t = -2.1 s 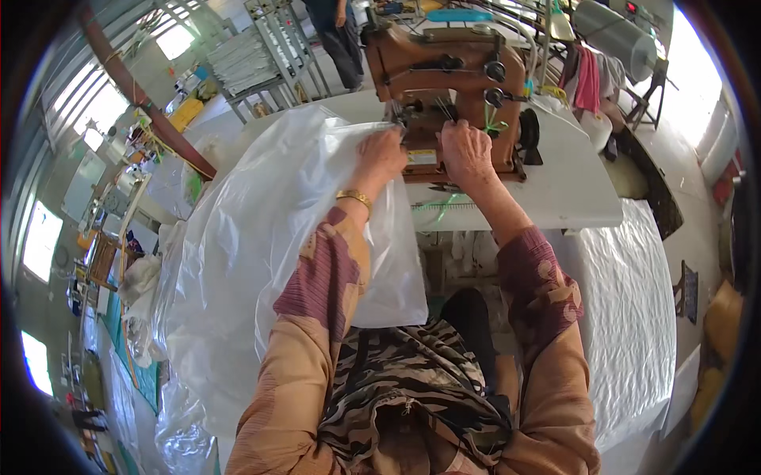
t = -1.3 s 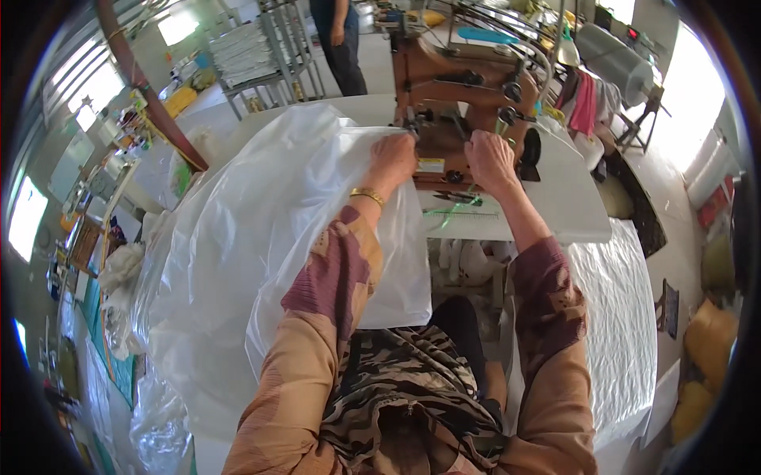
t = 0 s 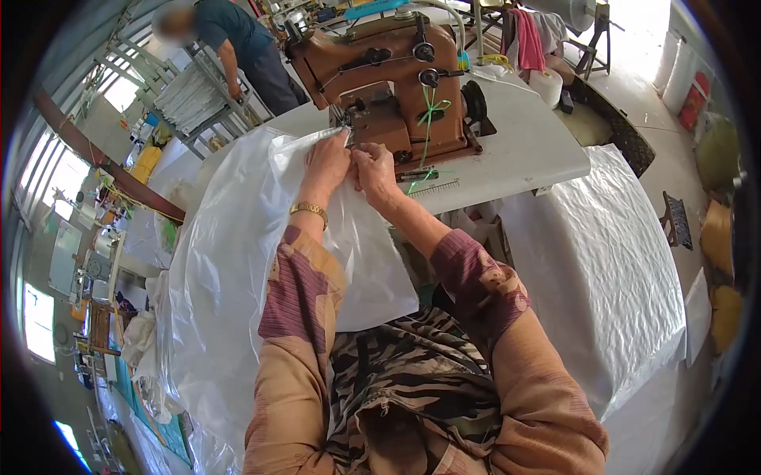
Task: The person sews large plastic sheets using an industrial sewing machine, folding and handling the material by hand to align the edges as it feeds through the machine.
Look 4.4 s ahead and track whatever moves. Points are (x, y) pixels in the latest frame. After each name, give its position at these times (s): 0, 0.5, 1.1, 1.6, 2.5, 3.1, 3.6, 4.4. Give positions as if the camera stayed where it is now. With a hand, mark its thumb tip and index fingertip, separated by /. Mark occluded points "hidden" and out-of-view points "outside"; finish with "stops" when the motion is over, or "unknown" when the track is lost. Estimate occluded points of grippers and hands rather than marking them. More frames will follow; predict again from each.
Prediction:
large white translucent plastic sheet: (247, 243) (247, 245) (252, 246) (254, 250) (255, 263) stops
left hand: (344, 148)/(345, 133) (343, 150)/(346, 131) (343, 151)/(345, 132) (349, 152)/(347, 135) (347, 156)/(342, 139) (345, 158)/(343, 145) (345, 158)/(344, 152) (349, 158)/(347, 156)
right hand: (353, 149)/(351, 151) (355, 154)/(355, 159) (359, 150)/(364, 148) (367, 155)/(368, 149) (366, 143)/(366, 140) (387, 148)/(369, 128) (385, 147)/(365, 128) (380, 148)/(367, 129)

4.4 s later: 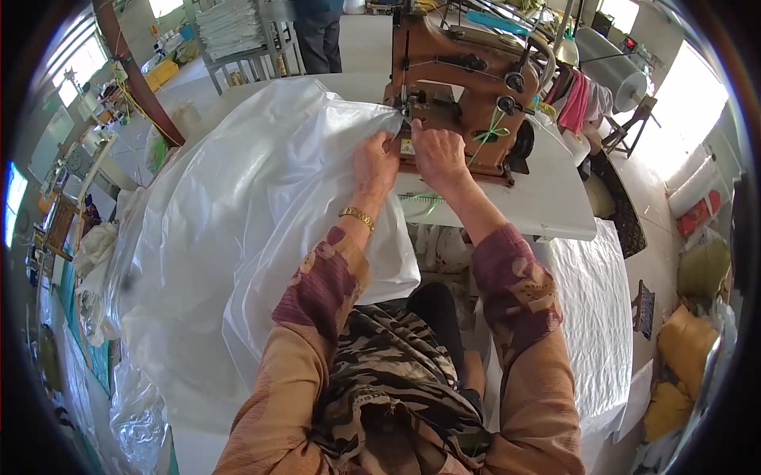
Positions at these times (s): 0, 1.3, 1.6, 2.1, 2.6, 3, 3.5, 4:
large white translucent plastic sheet: (259, 210) (257, 204) (263, 199) (261, 196) (259, 198) (255, 225) (258, 229) (275, 233)
left hand: (394, 142)/(391, 139) (406, 147)/(404, 142) (402, 147)/(403, 143) (394, 139)/(395, 133) (401, 143)/(396, 126) (341, 272)/(324, 251) (279, 348)/(268, 344) (194, 308)/(182, 299)
right hand: (426, 145)/(421, 122) (398, 9)/outside (415, 161)/(419, 134) (405, 179)/(411, 143) (406, 170)/(411, 145) (425, 207)/(421, 191) (314, 265)/(325, 267) (317, 334)/(310, 341)

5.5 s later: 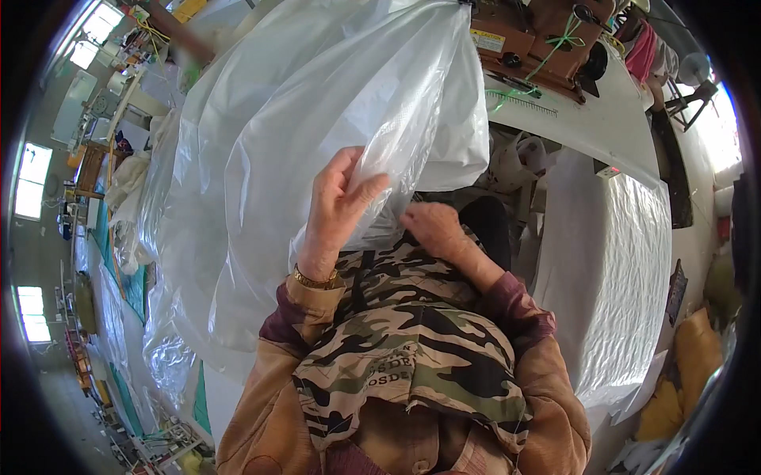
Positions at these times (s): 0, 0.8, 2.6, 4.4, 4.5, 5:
large white translucent plastic sheet: (303, 142) (283, 146) (314, 124) (301, 99) (301, 104) (291, 143)
left hand: (380, 169)/(379, 160) (374, 167)/(376, 160) (373, 151)/(372, 152) (361, 178)/(360, 174) (366, 179)/(365, 174) (381, 183)/(380, 179)
right hand: (401, 221)/(413, 221) (411, 160)/(424, 145) (477, 214)/(487, 212) (326, 166)/(321, 145) (338, 166)/(334, 147) (371, 225)/(364, 217)

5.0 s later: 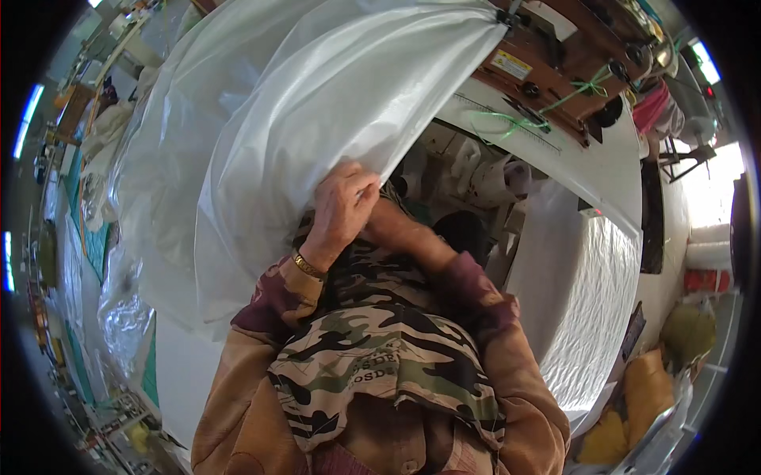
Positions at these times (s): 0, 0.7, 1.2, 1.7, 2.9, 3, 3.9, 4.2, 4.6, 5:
large white translucent plastic sheet: (285, 125) (255, 154) (241, 164) (270, 116) (312, 68) (310, 67) (319, 57) (325, 70) (339, 75) (351, 62)
left hand: (374, 185)/(374, 181) (397, 184)/(400, 175) (405, 181)/(406, 164) (389, 178)/(394, 171) (362, 172)/(382, 141) (361, 171)/(379, 141) (352, 162)/(369, 138) (393, 190)/(408, 172) (413, 206)/(428, 185) (420, 185)/(436, 171)
right hand: (352, 224)/(345, 214) (420, 152)/(412, 147) (411, 153)/(415, 151) (415, 165)/(418, 156) (444, 82)/(461, 76) (445, 81)/(462, 73) (462, 65)/(483, 51) (469, 62)/(488, 46) (470, 61)/(490, 61) (476, 53)/(476, 71)

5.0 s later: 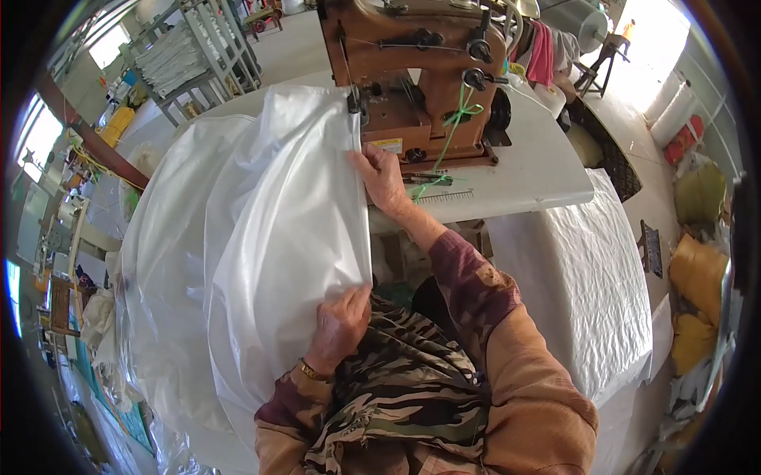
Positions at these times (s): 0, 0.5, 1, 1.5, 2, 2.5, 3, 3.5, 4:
large white translucent plastic sheet: (256, 232) (255, 215) (252, 207) (243, 240) (257, 253) (253, 261) (250, 257) (248, 265) (256, 261)
left hand: (365, 301)/(370, 285) (361, 234)/(364, 227) (352, 155)/(351, 148) (330, 295)/(307, 276) (236, 382)/(239, 371) (215, 378)/(217, 370) (319, 331)/(311, 316) (303, 297)/(301, 300) (272, 293)/(269, 288)
right hand: (351, 153)/(361, 168) (349, 151)/(354, 168) (365, 146)/(353, 163) (357, 201)/(352, 207) (382, 268)/(388, 254) (346, 296)/(327, 288) (315, 395)/(309, 379) (397, 256)/(404, 245) (390, 306)/(396, 302)

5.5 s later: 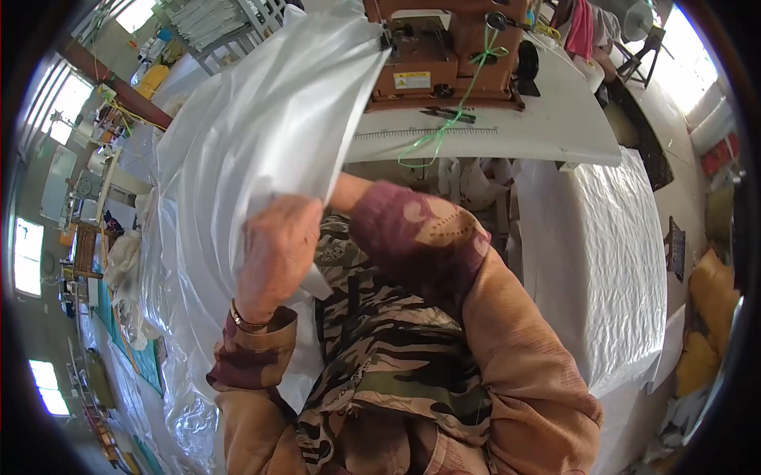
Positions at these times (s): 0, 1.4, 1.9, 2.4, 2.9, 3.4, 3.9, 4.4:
large white translucent plastic sheet: (256, 148) (258, 227) (259, 226) (259, 229) (258, 225) (257, 225) (254, 212) (268, 180)
left hand: (316, 217)/(316, 208) (351, 237)/(348, 204) (355, 221)/(343, 208) (354, 218)/(344, 206) (352, 220)/(347, 187) (346, 212)/(345, 192) (338, 211)/(338, 191) (346, 222)/(350, 201)
right hand: (273, 209)/(261, 201) (365, 160)/(357, 155) (370, 176)/(362, 164) (372, 169)/(364, 163) (362, 166)/(364, 164) (372, 143)/(377, 129) (378, 114)/(382, 101) (379, 92)/(381, 78)

